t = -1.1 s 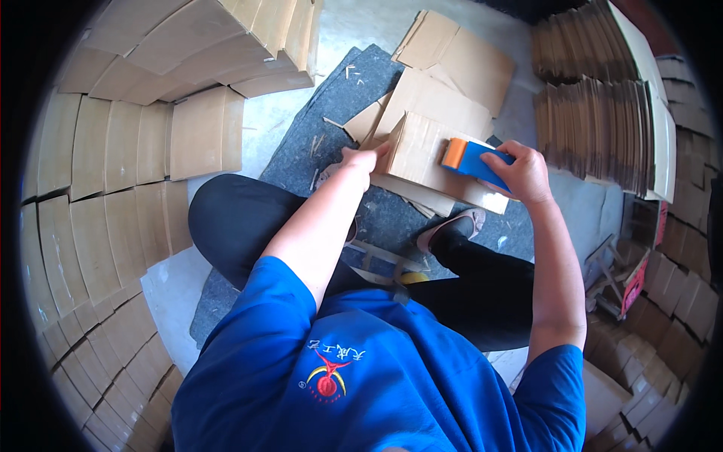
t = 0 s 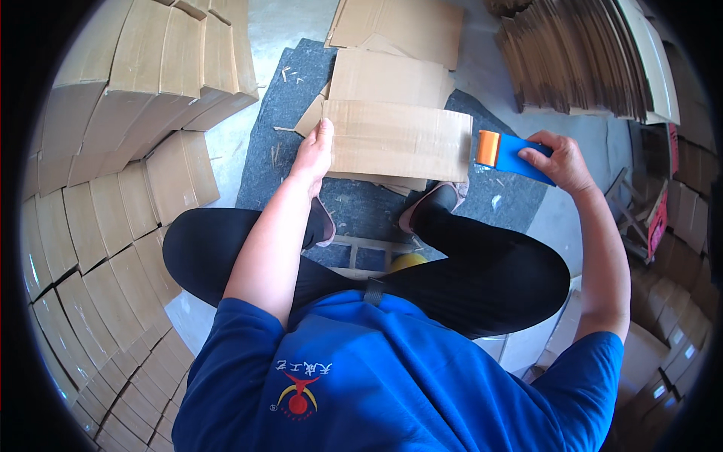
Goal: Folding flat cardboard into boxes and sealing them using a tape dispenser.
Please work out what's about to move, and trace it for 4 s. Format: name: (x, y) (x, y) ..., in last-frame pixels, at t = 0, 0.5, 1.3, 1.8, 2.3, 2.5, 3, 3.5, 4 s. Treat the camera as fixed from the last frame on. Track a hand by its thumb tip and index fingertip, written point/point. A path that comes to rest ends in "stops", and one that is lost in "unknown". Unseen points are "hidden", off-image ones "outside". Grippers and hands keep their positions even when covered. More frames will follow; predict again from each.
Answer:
brown cardboard box: (396, 142) (400, 140) (379, 145) (383, 143) (387, 142) (382, 143) (387, 139) (374, 129) (245, 104)
blue and orange tape dispenser: (515, 156) (503, 151) (521, 166) (468, 158) (494, 157) (483, 146) (482, 152) (469, 179) (416, 123)
left hand: (325, 117)/(328, 123) (354, 129)/(335, 98) (454, 170)/(453, 139) (448, 160)/(458, 132) (442, 144)/(448, 137) (440, 151)/(444, 141) (335, 142)/(296, 129) (337, 119)/(327, 123) (126, 118)/(182, 110)
right hand: (519, 153)/(526, 143) (509, 149)/(517, 142) (528, 163)/(533, 155) (471, 160)/(484, 159) (476, 158)/(474, 136) (471, 160)/(455, 129) (482, 154)/(465, 126) (448, 158)/(457, 147) (400, 71)/(410, 53)

